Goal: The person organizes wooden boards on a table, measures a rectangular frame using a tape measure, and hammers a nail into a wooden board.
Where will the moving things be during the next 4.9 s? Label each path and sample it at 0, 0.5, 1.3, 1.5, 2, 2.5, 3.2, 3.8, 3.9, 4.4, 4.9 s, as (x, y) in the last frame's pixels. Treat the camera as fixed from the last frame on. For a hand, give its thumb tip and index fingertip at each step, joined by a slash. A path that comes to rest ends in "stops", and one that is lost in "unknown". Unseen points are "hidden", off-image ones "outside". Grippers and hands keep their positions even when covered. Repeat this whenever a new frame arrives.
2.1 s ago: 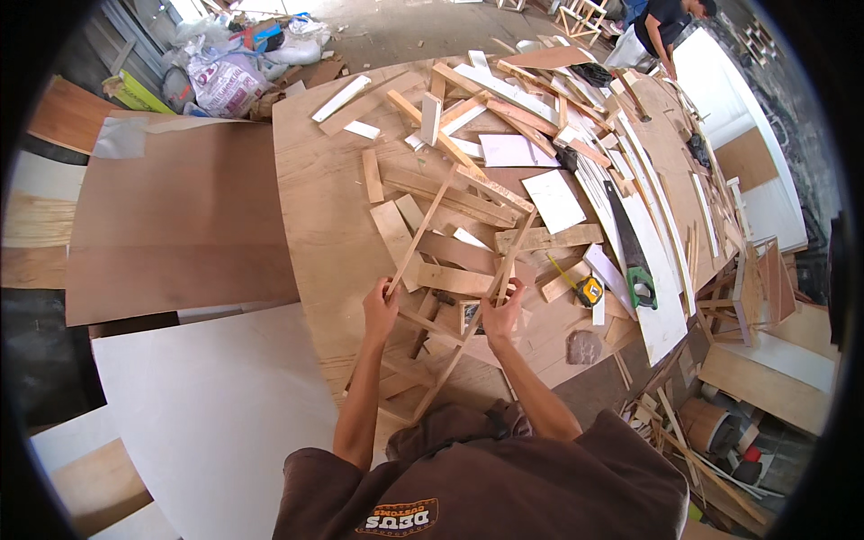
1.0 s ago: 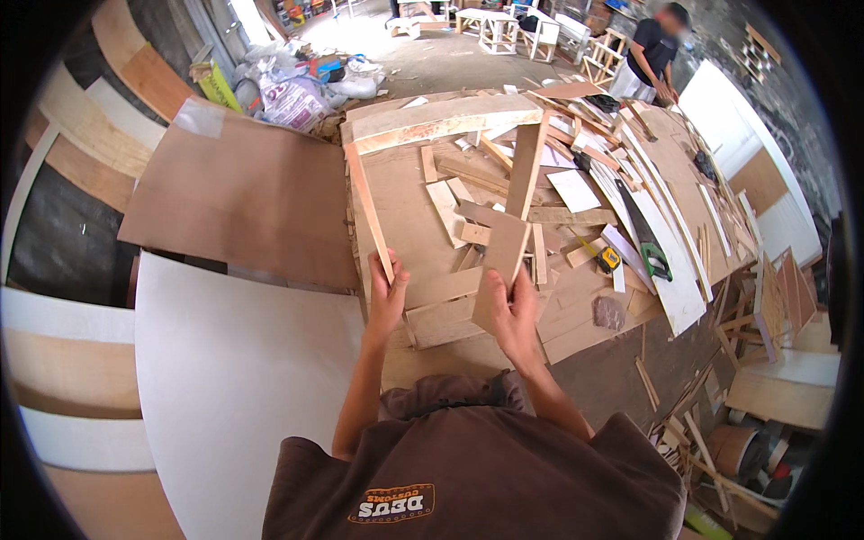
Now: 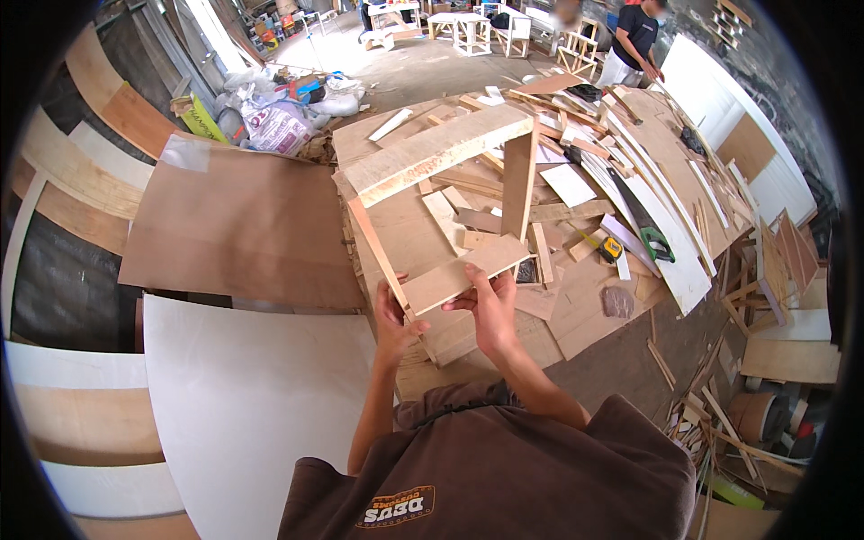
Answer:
rectangular wooden frame: (445, 246) (450, 248) (466, 266) (465, 268) (458, 253) (456, 250) (448, 249) (429, 253) (426, 259) (433, 257) (438, 256)
short plywood divider board: (464, 274) (467, 272) (474, 297) (472, 288) (465, 282) (462, 279) (459, 278) (446, 282) (442, 278) (446, 267) (452, 275)
left hand: (430, 318)/(400, 275) (426, 312)/(401, 281) (434, 333)/(407, 304) (434, 332)/(406, 303) (427, 322)/(401, 293) (424, 318)/(400, 292) (428, 308)/(401, 291) (405, 300)/(385, 288) (399, 299)/(382, 289) (403, 283)/(393, 280) (407, 281)/(401, 281)
right hand: (472, 263)/(474, 262) (474, 264)/(472, 264) (529, 289)/(528, 237) (528, 278)/(513, 240) (524, 266)/(505, 237) (515, 262)/(501, 238) (507, 259)/(495, 240) (489, 259)/(485, 239) (483, 259)/(483, 240) (485, 252)/(481, 241) (479, 279)/(480, 259)

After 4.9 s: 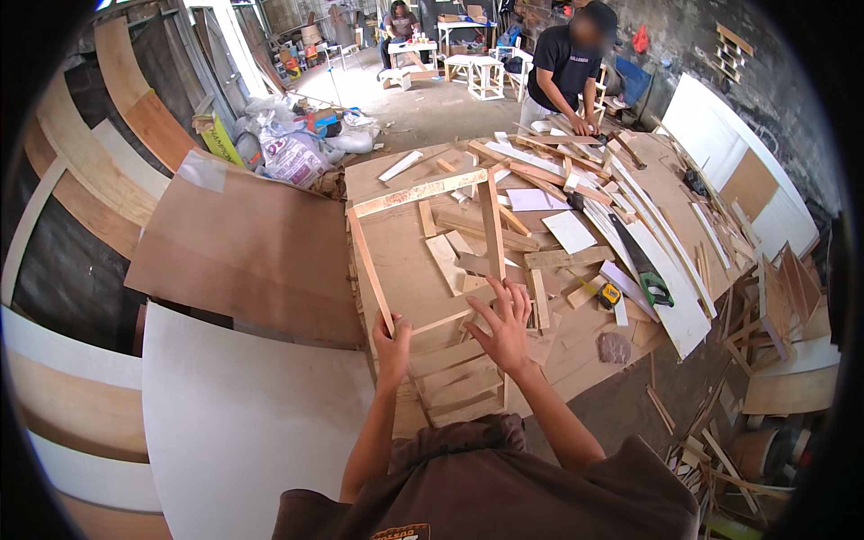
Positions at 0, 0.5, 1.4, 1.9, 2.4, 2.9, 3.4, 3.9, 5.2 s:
rectangular wooden frame: (436, 297) (443, 303) (413, 310) (439, 384) (461, 382) stops
short plywood divider board: (448, 316) (454, 338) (523, 313) stops
yellow tape measure: (609, 296) (609, 296) (609, 296) (609, 296) (609, 296) (604, 294) (584, 344) (438, 443) (405, 377)
left hand: (405, 320)/(399, 319) (394, 319)/(402, 315) (377, 345)/(371, 330) (399, 409)/(400, 416) (442, 404)/(409, 396) (561, 348)/(558, 340) (561, 359)/(552, 352) (452, 445)/(431, 428) (416, 377)/(406, 365)
right hand: (475, 322)/(476, 302) (493, 325)/(489, 318) (492, 362)/(493, 349) (497, 362)/(505, 360) (533, 351)/(535, 340) (590, 312)/(601, 287) (567, 365)/(583, 341) (478, 415)/(489, 389) (470, 392)/(476, 389)

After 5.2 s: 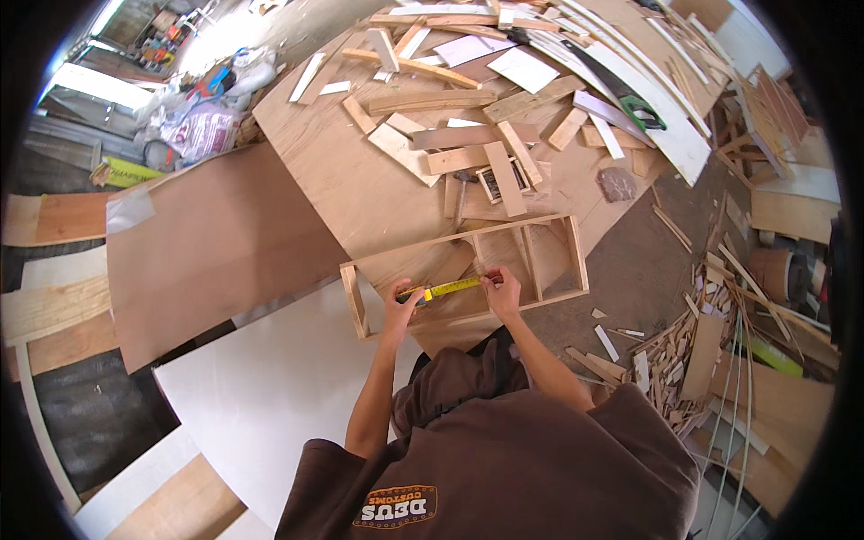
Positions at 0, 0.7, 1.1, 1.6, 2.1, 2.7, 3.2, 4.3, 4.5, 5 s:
short plywood divider board: (505, 178) (505, 178) (505, 178) (507, 175) (503, 191) (470, 320) (456, 320) (446, 278) (454, 276) (440, 276)
yellow tape measure: (412, 297) (418, 288) (414, 286) (414, 293) (410, 294) (414, 283) (415, 285) (413, 291) (383, 301) (347, 312)
left hand: (422, 290)/(407, 279) (430, 281)/(422, 272) (430, 279)/(420, 270) (424, 287)/(415, 278) (420, 290)/(412, 283) (427, 277)/(422, 270) (430, 277)/(425, 272) (426, 283)/(422, 276) (394, 292)/(391, 286) (356, 302)/(354, 297)
right hand: (483, 278)/(488, 273) (488, 273)/(494, 266) (492, 267)/(496, 258) (514, 206)/(527, 188) (513, 225)/(520, 213) (487, 343)/(496, 335) (464, 344)/(470, 325) (454, 307)/(458, 287) (455, 307)/(462, 287) (445, 301)/(449, 290)

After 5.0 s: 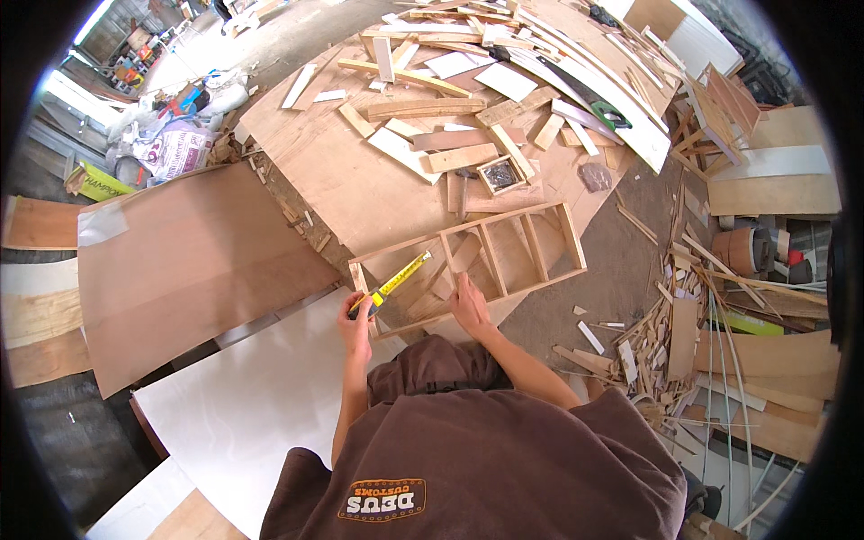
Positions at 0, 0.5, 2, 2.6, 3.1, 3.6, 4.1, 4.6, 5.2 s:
rectangular wooden frame: (468, 266) (468, 266) (478, 265) (447, 260) (426, 253) (394, 228) (372, 194) stops
short plywood divider board: (451, 266) (453, 267) (448, 276) (418, 248) (408, 231) (372, 205) (354, 172) (349, 165) (365, 184)
yellow tape measure: (363, 306) (366, 306) (376, 311) (333, 230) (348, 185) (316, 167) (305, 137) (324, 159) (301, 136)
left hand: (368, 298)/(364, 294) (370, 297)/(364, 295) (386, 301)/(365, 296) (348, 226)/(341, 221) (359, 187)/(359, 184) (326, 169)/(326, 168) (318, 140)/(323, 137) (329, 156)/(339, 159) (304, 127)/(311, 132)
right hand: (456, 292)/(459, 280) (454, 293)/(458, 280) (494, 283)/(498, 274) (457, 282)/(460, 285) (428, 280)/(430, 284) (393, 251)/(394, 255) (375, 224)/(377, 228) (375, 212)/(391, 202) (349, 196)/(360, 203)

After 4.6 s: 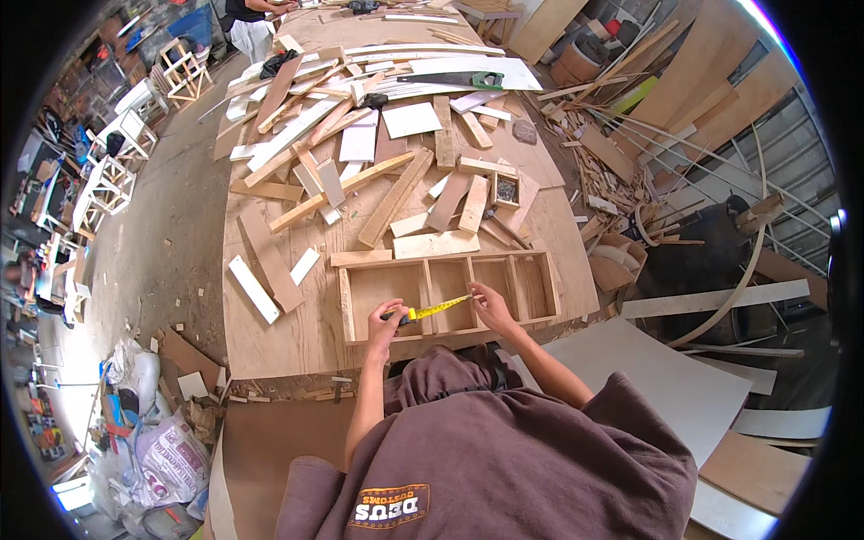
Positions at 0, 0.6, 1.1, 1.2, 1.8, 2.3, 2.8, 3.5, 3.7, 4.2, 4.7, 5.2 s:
yellow tape measure: (397, 316) (351, 323) (359, 331) (363, 323) (391, 302) (402, 300) (408, 301) (407, 301) stops
left hand: (407, 308)/(403, 302) (349, 313)/(350, 311) (362, 321)/(360, 319) (365, 315)/(363, 313) (399, 292)/(396, 290) (414, 294)/(410, 287) (417, 294)/(418, 292) (425, 316)/(422, 293) (423, 313)/(418, 289) (424, 310)/(419, 298) stops
right hand: (472, 303)/(470, 285) (421, 320)/(428, 315) (422, 319)/(430, 295) (424, 320)/(432, 295) (454, 299)/(460, 284) (468, 298)/(470, 292) stops

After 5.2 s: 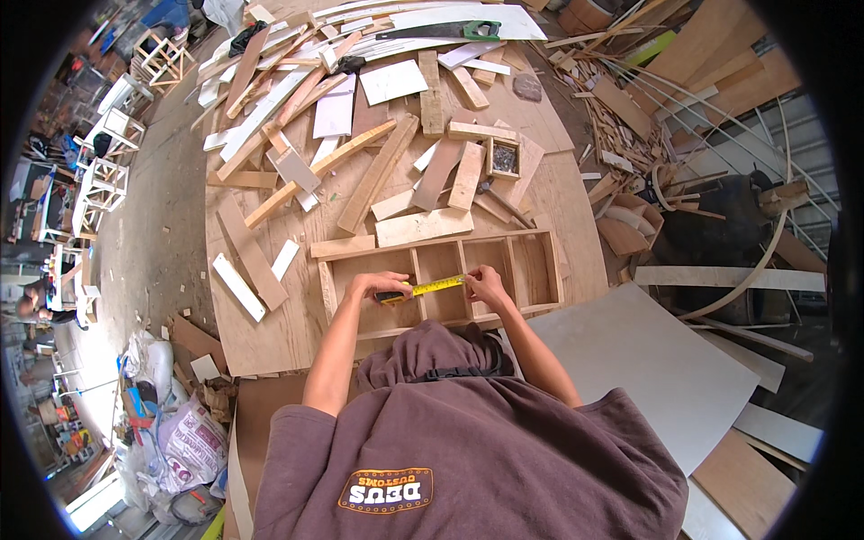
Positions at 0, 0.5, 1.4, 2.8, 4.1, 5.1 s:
yellow tape measure: (391, 293) (390, 295) (382, 292) (596, 225) (564, 164) (558, 169)
left hand: (412, 295)/(407, 278) (409, 297)/(409, 282) (404, 297)/(393, 261) (513, 239)/(509, 232) (522, 233)/(516, 227) (414, 260)/(404, 256)
right hand: (464, 275)/(467, 277) (462, 277)/(466, 277) (460, 268)/(461, 268) (581, 225)/(580, 220) (550, 175)/(555, 163) (435, 260)/(431, 247)

